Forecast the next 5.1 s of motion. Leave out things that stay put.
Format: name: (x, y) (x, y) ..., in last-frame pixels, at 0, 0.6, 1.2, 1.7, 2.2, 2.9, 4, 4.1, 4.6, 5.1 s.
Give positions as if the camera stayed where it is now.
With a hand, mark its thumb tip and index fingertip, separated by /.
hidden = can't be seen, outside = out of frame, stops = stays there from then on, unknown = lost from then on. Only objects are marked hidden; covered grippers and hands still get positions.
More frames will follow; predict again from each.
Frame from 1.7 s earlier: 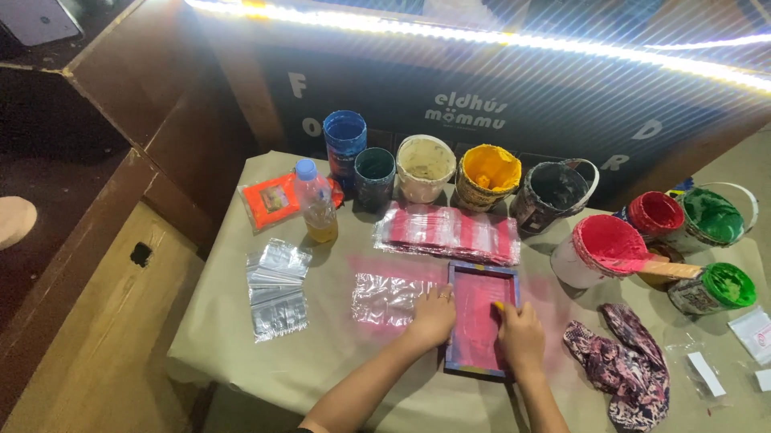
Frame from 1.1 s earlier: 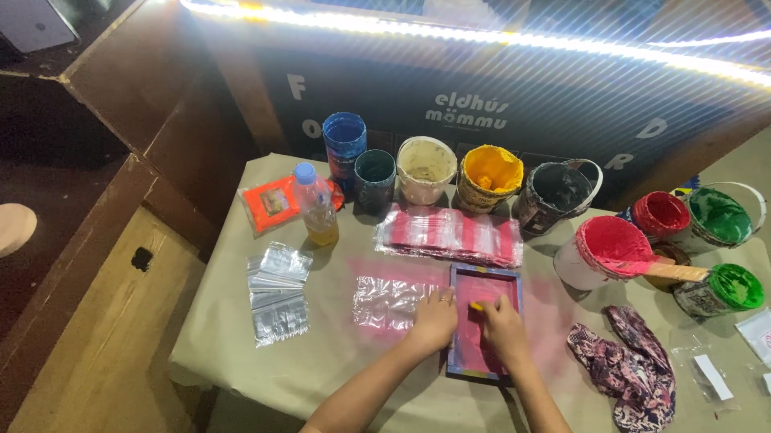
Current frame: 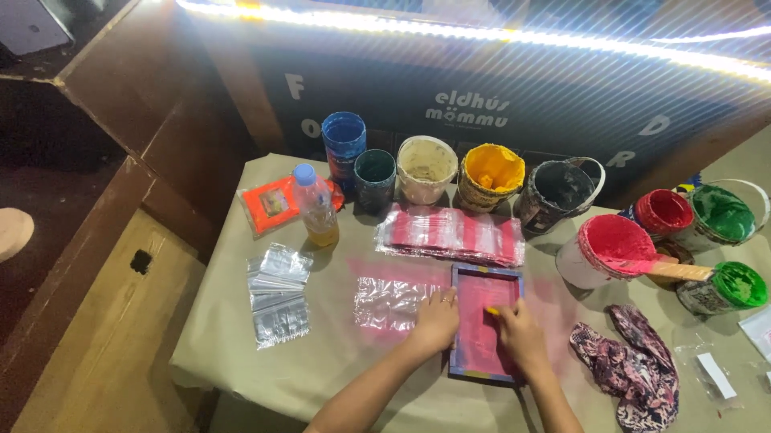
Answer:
small yellow squeegee: (493, 312) (494, 312) (477, 339) (500, 304) (488, 327) (503, 287) (493, 285) (488, 291) (478, 331) (489, 295)
right hand: (494, 318)/(494, 312) (499, 320)/(500, 315) (479, 349)/(478, 335) (500, 311)/(505, 305) (492, 339)/(490, 326) (506, 293)/(508, 289) (492, 290)/(498, 290) (488, 297)/(493, 293) (486, 342)/(486, 335) (491, 302)/(494, 301)

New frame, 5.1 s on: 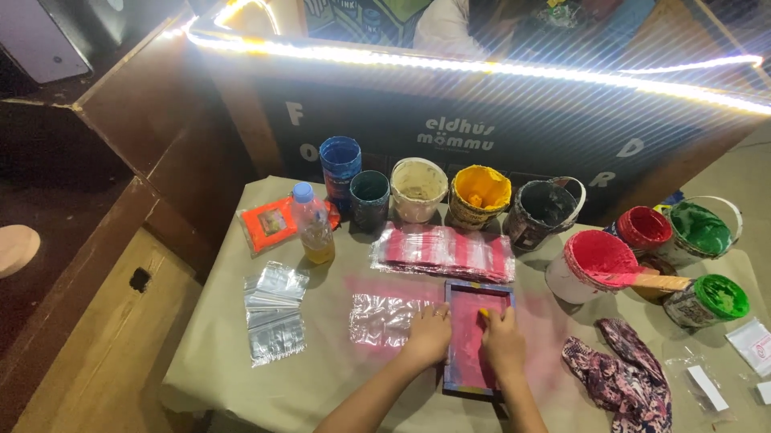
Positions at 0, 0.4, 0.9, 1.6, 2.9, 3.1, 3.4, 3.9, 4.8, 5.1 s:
small yellow squeegee: (484, 314) (474, 347) (486, 315) (485, 321) (472, 354) (483, 351) (493, 300) (484, 347) (472, 316) (471, 351)
right hand: (486, 320)/(489, 319) (480, 355)/(482, 353) (489, 322)/(491, 319) (486, 327)/(487, 321) (473, 360)/(473, 351) (482, 360)/(480, 350) (498, 309)/(496, 296) (489, 354)/(484, 342) (472, 322)/(474, 313) (472, 358)/(473, 349)

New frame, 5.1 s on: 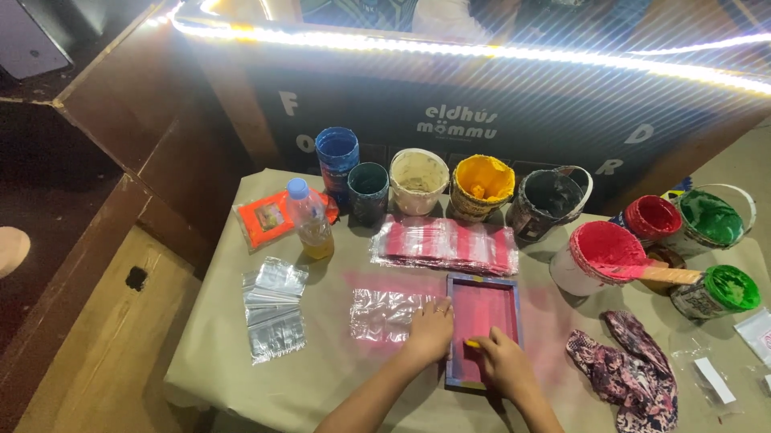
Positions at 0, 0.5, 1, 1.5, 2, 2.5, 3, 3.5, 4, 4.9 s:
small yellow squeegee: (472, 343) (491, 293) (479, 347) (494, 304) (480, 345) (480, 310) (484, 329) (483, 330) (499, 302) (484, 321)
right hand: (474, 350)/(475, 341) (490, 299)/(493, 293) (483, 358)/(479, 344) (491, 309)/(500, 309) (481, 354)/(483, 348) (484, 321)/(483, 309) (487, 340)/(487, 332) (486, 340)/(484, 330) (503, 310)/(505, 307) (489, 332)/(486, 323)

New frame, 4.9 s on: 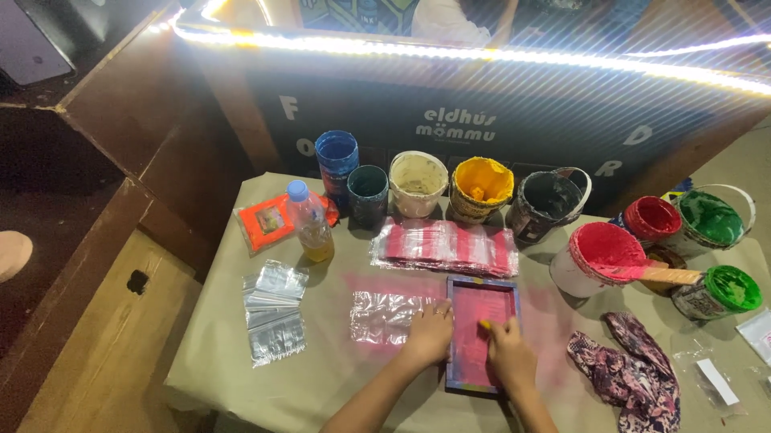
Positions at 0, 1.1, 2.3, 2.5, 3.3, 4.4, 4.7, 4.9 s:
small yellow squeegee: (485, 324) (490, 324) (495, 304) (487, 296) (478, 307) (498, 294) (497, 314) (493, 345)
right hand: (491, 335)/(488, 326) (491, 334)/(491, 327) (497, 311)/(498, 308) (487, 302)/(486, 294) (482, 315)/(480, 308) (504, 301)/(501, 293) (498, 321)/(500, 314) (494, 354)/(493, 344)

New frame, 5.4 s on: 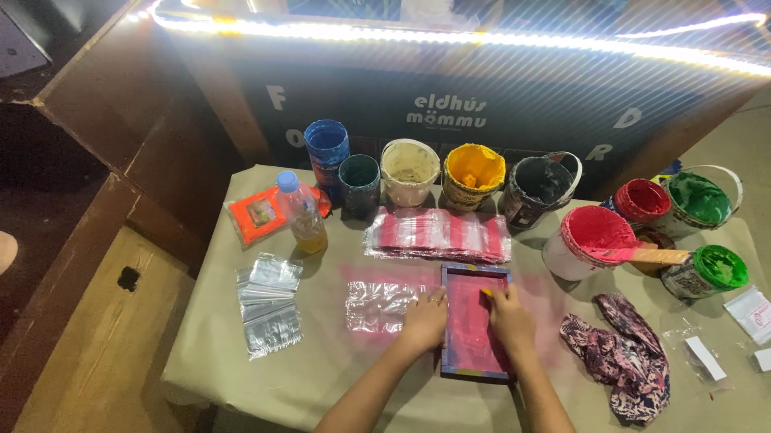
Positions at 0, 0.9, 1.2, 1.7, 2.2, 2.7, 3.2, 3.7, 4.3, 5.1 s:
small yellow squeegee: (488, 292) (477, 305) (469, 288) (477, 334) (486, 296) (484, 336) (475, 310) (472, 315) (464, 335) (482, 303)
left hand: (441, 345)/(445, 298) (438, 337)/(445, 297) (443, 345)/(444, 296) (446, 348)/(446, 297) (445, 348)/(446, 296) (446, 348)/(445, 297) (449, 325)/(447, 298) (439, 327)/(446, 297) stops
right hand: (489, 298)/(491, 297) (481, 313)/(482, 307) (471, 293)/(474, 291) (481, 345)/(481, 335) (488, 301)/(487, 299) (487, 348)/(487, 336) (482, 319)/(481, 312) (476, 323)/(474, 316) (469, 344)/(468, 334) (485, 310)/(483, 306)

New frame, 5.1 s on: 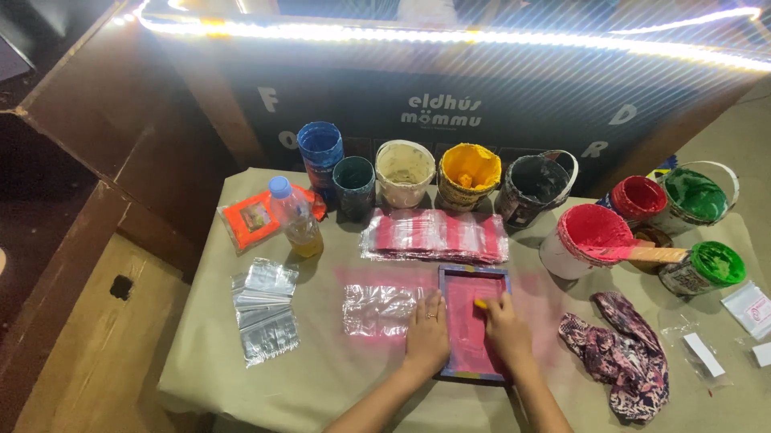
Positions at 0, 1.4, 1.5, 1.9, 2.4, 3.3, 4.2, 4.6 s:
small yellow squeegee: (481, 304) (478, 347) (481, 343) (482, 286) (472, 338) (484, 305) (489, 284) (475, 282)
right hand: (483, 311)/(481, 306) (485, 358)/(483, 345) (485, 353)/(486, 345) (483, 292)/(485, 288) (477, 349)/(474, 338) (489, 312)/(483, 301) (492, 292)/(491, 283) (478, 290)/(475, 281)

